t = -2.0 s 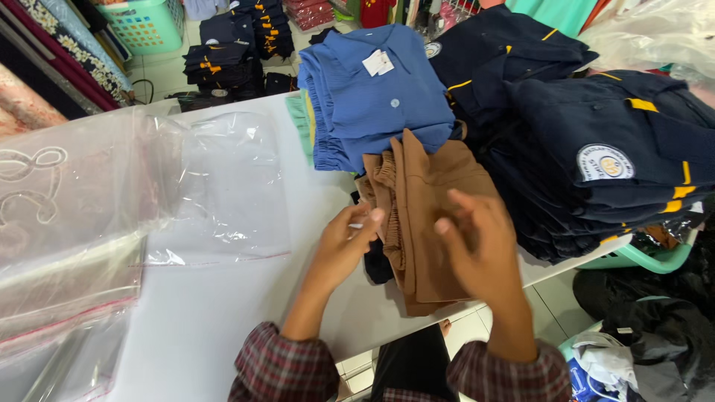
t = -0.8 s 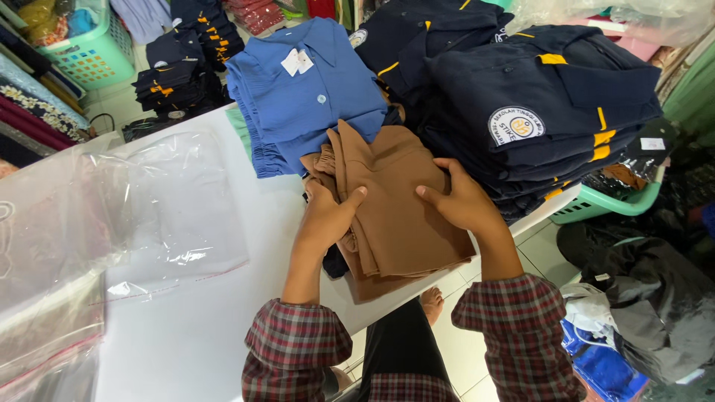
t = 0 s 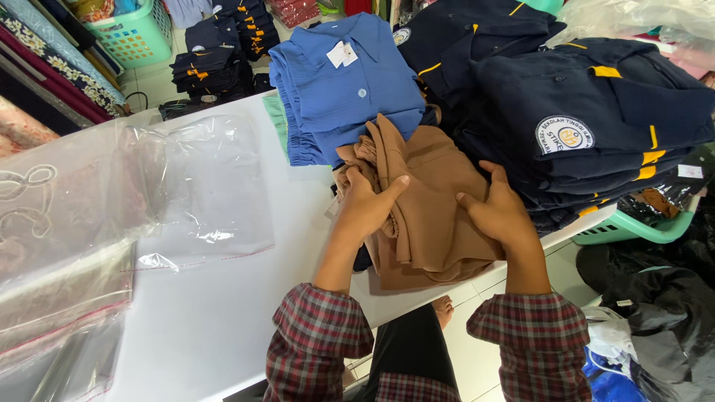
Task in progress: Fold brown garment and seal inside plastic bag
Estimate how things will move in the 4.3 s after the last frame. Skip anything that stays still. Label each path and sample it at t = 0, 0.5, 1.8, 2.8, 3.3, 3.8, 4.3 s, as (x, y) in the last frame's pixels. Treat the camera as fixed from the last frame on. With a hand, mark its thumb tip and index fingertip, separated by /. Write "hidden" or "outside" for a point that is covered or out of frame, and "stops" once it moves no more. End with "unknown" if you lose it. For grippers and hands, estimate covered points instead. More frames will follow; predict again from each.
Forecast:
brown garment: (425, 203) (434, 202) (428, 201) (435, 194) (399, 228) (360, 242) (262, 256)
left hand: (403, 181)/(354, 175) (414, 178)/(358, 168) (406, 187)/(368, 177) (412, 185)/(389, 155) (358, 234)/(320, 222) (309, 244)/(309, 228) (226, 270)/(221, 244)
right hand: (463, 201)/(484, 170) (460, 176)/(459, 151) (455, 160)/(458, 144) (466, 170)/(473, 150) (450, 225)/(446, 206) (409, 224)/(395, 227) (304, 211)/(288, 227)

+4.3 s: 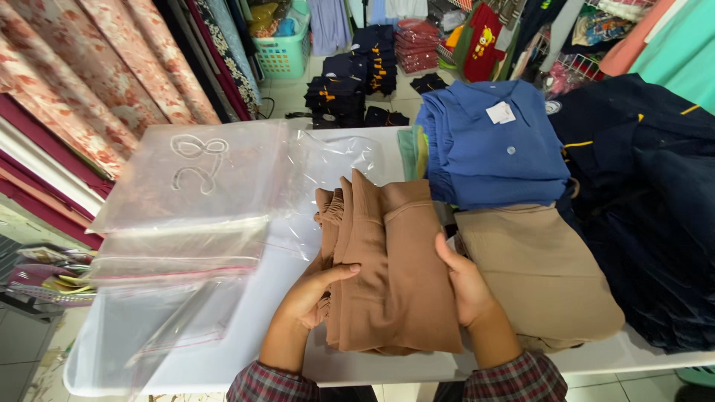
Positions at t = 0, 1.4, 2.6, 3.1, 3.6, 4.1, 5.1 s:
brown garment: (389, 266) (384, 252) (406, 258) (411, 263) (427, 270) (397, 295) (377, 289)
clear plastic bag: (330, 179) (330, 179) (330, 179) (332, 196) (335, 186) (351, 174) (352, 168)
left hand: (364, 267)/(351, 243) (355, 255)/(360, 244) (312, 259)/(310, 232) (299, 230)/(295, 229) (322, 219)/(312, 223) (344, 208)/(350, 196) (349, 200)/(360, 193)
right hand: (439, 238)/(409, 247) (366, 268)/(375, 227) (410, 266)/(405, 235) (415, 266)/(407, 238) (425, 279)/(422, 254) (403, 316)/(411, 298) unknown

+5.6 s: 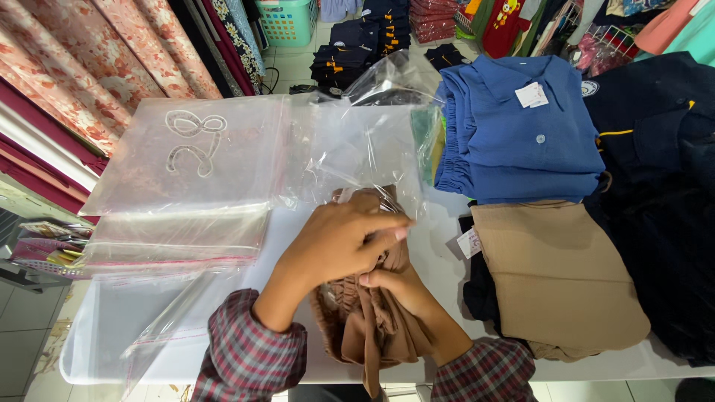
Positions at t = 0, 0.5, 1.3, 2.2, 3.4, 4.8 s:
brown garment: (371, 285) (365, 266) (358, 275) (360, 281) (378, 294) (371, 269)
clear plastic bag: (378, 140) (357, 133) (367, 156) (367, 156) (376, 151) (341, 143)
left hand: (403, 236)/(407, 229) (338, 232)/(348, 208) (331, 259)/(300, 261) (279, 304)/(317, 254) (337, 206)/(338, 188) (292, 187)/(297, 180)
right hand: (371, 275)/(362, 243) (370, 269)/(369, 246) (350, 279)/(356, 245) (336, 289)/(375, 222) (382, 306)/(386, 252) (363, 287)/(392, 231)

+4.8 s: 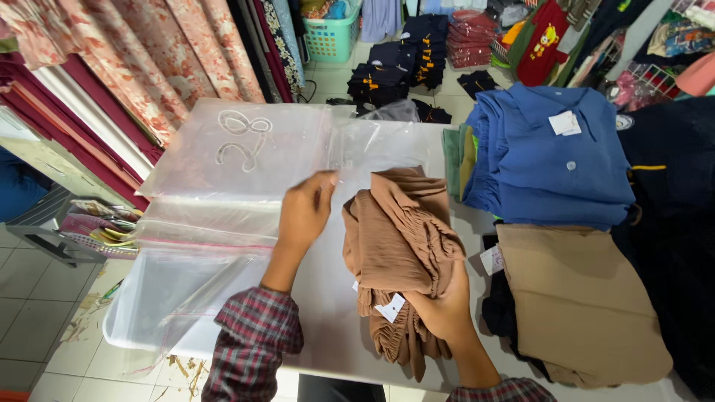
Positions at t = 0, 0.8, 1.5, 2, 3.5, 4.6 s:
brown garment: (402, 268) (396, 270) (393, 272) (410, 266) (389, 271) (380, 260)
clear plastic bag: (385, 151) (377, 164) (392, 176) (390, 186) (383, 207) (384, 210)
left hand: (335, 187)/(339, 181) (372, 259)/(381, 250) (351, 256)/(360, 219) (360, 259)/(350, 264) (391, 273)/(402, 275) (386, 284)/(402, 281)
right hand: (394, 284)/(425, 235) (397, 271)/(409, 244) (401, 287)/(407, 268) (426, 267)/(430, 245) (387, 280)/(404, 272) (375, 261)/(405, 222)

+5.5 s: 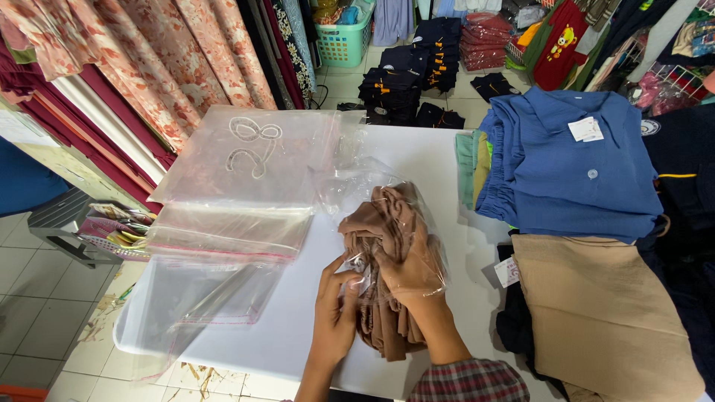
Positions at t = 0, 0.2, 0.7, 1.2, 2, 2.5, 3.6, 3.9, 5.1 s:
brown garment: (385, 268) (389, 266) (378, 255) (389, 247) (391, 234) (392, 244) (410, 233) (412, 218) (422, 233)
clear plastic bag: (380, 229) (384, 237) (387, 247) (396, 244) (399, 238) (403, 251) (421, 239) (423, 224) (430, 242)
left hand: (351, 290)/(363, 285) (343, 306)/(354, 295) (362, 311)/(374, 306) (363, 323)/(375, 308) (396, 333)/(388, 303) (358, 309)/(365, 288) (411, 322)/(405, 310) (406, 321)/(405, 319) (433, 337)/(412, 293)
right hand: (380, 253)/(413, 213) (385, 251)/(420, 216) (363, 256)/(409, 208) (387, 243)/(413, 206) (395, 239)/(402, 197) (396, 239)/(409, 194) (409, 216)/(438, 199) (415, 214)/(438, 184) (419, 247)/(437, 196)

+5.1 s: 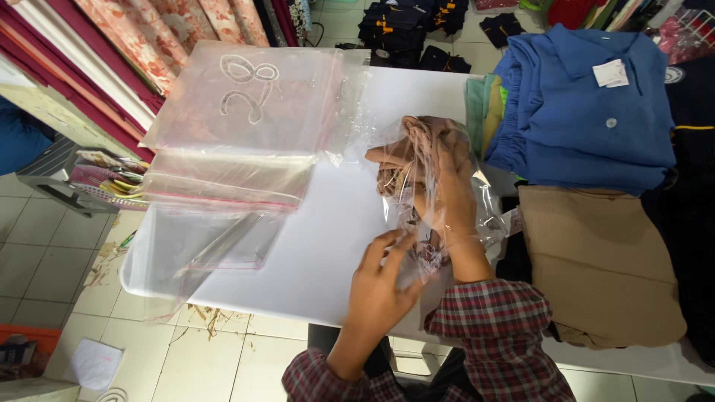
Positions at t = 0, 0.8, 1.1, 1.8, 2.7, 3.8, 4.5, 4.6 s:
brown garment: (422, 184) (425, 184) (430, 190) (424, 199) (411, 203) (403, 199) (403, 205) (403, 205)
clear plastic bag: (433, 192) (436, 194) (438, 199) (428, 205) (416, 210) stops
left hand: (431, 284)/(412, 243) (389, 273)/(394, 262) (395, 271)/(398, 261) (389, 266)/(382, 252) (374, 276)/(378, 253) (373, 283)/(380, 272) (384, 282)/(393, 275) (385, 281)/(392, 276)
right hand: (419, 199)/(440, 146) (425, 200)/(442, 161) (425, 206)/(453, 177) (400, 228)/(404, 191) (398, 221)/(394, 204) (374, 208)/(368, 184) (375, 210)/(407, 181) (377, 208)/(403, 178)

